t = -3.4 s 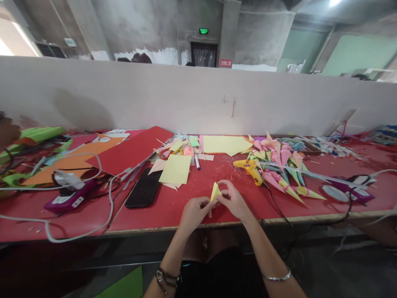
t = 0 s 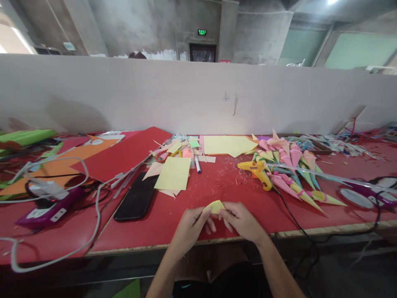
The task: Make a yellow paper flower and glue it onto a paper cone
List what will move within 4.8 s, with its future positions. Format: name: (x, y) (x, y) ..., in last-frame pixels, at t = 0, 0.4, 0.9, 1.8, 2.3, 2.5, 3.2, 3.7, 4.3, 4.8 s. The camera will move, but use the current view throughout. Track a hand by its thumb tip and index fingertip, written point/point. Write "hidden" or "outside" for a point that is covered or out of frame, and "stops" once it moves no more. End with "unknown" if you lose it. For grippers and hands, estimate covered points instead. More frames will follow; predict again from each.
small folded yellow paper petal: (215, 208) (212, 205) (211, 200) (233, 178) stops
yellow paper sheet: (174, 174) (174, 174) (174, 174) (198, 191) (212, 202) (217, 207) (216, 205) stops
left hand: (212, 209)/(216, 227) (206, 205)/(210, 228) (196, 200)/(199, 194) unknown
right hand: (217, 210)/(220, 222) (216, 209)/(218, 223) (218, 203)/(215, 218) (220, 206)/(212, 201) (225, 214)/(216, 200) (234, 218)/(223, 220) (220, 199)/(226, 206) stops

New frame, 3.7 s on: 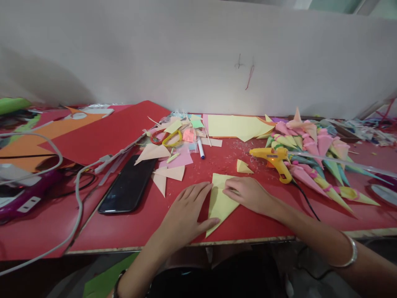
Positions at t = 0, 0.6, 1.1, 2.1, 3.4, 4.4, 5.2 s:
yellow paper sheet: (222, 201) (223, 199) (223, 199) (227, 197) (235, 195) (230, 207) (232, 206)
left hand: (218, 220)/(214, 187) (218, 223)/(217, 192) (217, 229)/(220, 197) (211, 238)/(220, 200) (234, 253)/(240, 213) (221, 230)/(215, 234) (222, 223)/(211, 229)
right hand: (224, 191)/(231, 196) (224, 190)/(231, 196) (225, 189)/(232, 196) (229, 244)/(214, 237) (249, 252)/(236, 213) (239, 222)/(235, 224) (236, 216)/(242, 218)

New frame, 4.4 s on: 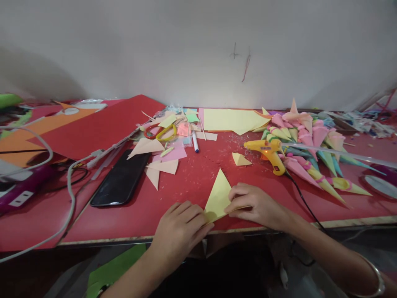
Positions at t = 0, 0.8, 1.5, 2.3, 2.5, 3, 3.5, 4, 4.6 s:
yellow paper sheet: (219, 199) (221, 198) (224, 196) (219, 199) (221, 198) (222, 200) (215, 204) (232, 211) (234, 201)
left hand: (211, 222)/(206, 225) (213, 215)/(202, 220) (202, 216)/(224, 212) (178, 233)/(203, 224) (175, 232)/(201, 225) (166, 237)/(201, 225) (191, 243)/(212, 232) (218, 200)/(221, 198) (216, 193)/(217, 181)
right hand: (229, 214)/(226, 215) (227, 208)/(233, 210) (226, 203)/(235, 208) (239, 216)/(219, 214) (253, 218)/(231, 211) (262, 205)/(247, 199) (222, 208)/(208, 192) (234, 193)/(229, 201) (230, 178)/(224, 178)

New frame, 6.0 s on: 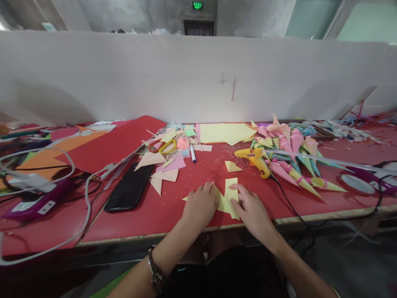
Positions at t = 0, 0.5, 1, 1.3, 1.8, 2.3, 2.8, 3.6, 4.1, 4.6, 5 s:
yellow paper sheet: (218, 202) (220, 201) (207, 193) (207, 193) (204, 184) (205, 192) (207, 188) (208, 186) (207, 184) (207, 185) (205, 182)
yellow paper strip: (232, 197) (252, 203) (220, 178) (185, 157) (173, 142) (171, 138) stops
left hand: (213, 196)/(214, 184) (212, 196)/(213, 184) (214, 183)/(209, 165) (181, 154)/(173, 142) (174, 145)/(172, 132) (201, 238)/(214, 202) (204, 219)/(212, 211) (200, 202)/(193, 214) (199, 201)/(191, 213) (193, 206)/(198, 199) (191, 209)/(205, 199)
right hand: (235, 199)/(229, 190) (256, 204)/(249, 201) (221, 187)/(217, 175) (214, 202)/(222, 174) (223, 204)/(216, 180) (223, 203)/(214, 203) (229, 209)/(220, 212) (226, 197)/(231, 206) (225, 191)/(230, 203) (225, 192)/(229, 202) (215, 207)/(202, 202)

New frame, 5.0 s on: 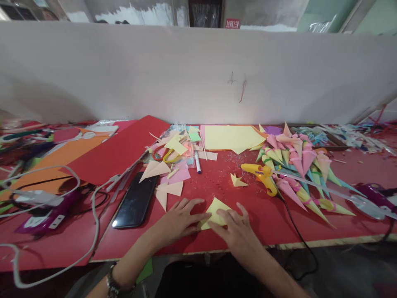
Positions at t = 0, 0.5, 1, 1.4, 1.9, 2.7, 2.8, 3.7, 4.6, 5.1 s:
yellow paper sheet: (215, 213) (217, 214) (220, 219) (223, 226) (225, 229) (219, 224) (221, 223) (211, 213) (215, 217) (213, 222)
left hand: (197, 226)/(212, 216) (196, 227)/(211, 215) (197, 228)/(209, 204) (198, 231)/(213, 207) (206, 236)/(219, 225) (204, 238)/(213, 225) (201, 228)/(203, 208) (205, 211)/(207, 225) (211, 217)/(210, 220) (212, 219)/(210, 215)
right hand: (221, 226)/(208, 220) (237, 232)/(216, 227) (270, 233)/(242, 222) (243, 226)/(239, 205) (238, 228)/(224, 231) (233, 226)/(227, 227) (232, 223)/(232, 227) (219, 210)/(215, 208) (214, 217)/(211, 213) (213, 221)/(208, 212)

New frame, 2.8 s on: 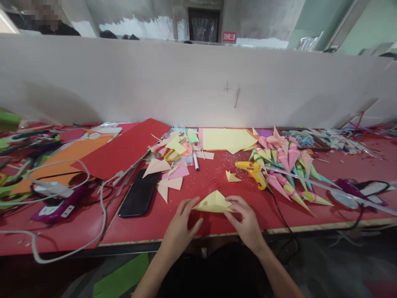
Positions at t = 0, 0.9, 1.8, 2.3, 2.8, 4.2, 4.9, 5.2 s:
yellow paper sheet: (215, 203) (206, 192) (209, 197) (208, 199) (207, 199) (208, 195) (206, 202) (204, 205)
left hand: (198, 217)/(200, 200) (202, 200)/(203, 213) (207, 206)/(206, 209) (208, 208)/(207, 205) (206, 208)/(206, 206) (205, 205)/(205, 204) (211, 215)/(211, 203) (209, 209)/(212, 206)
right hand: (226, 211)/(225, 215) (214, 199)/(211, 198) (210, 205)/(207, 202) (209, 207)/(205, 202) (207, 208)/(203, 203) (208, 204)/(205, 206) (210, 205)/(206, 198) (208, 210)/(203, 205)

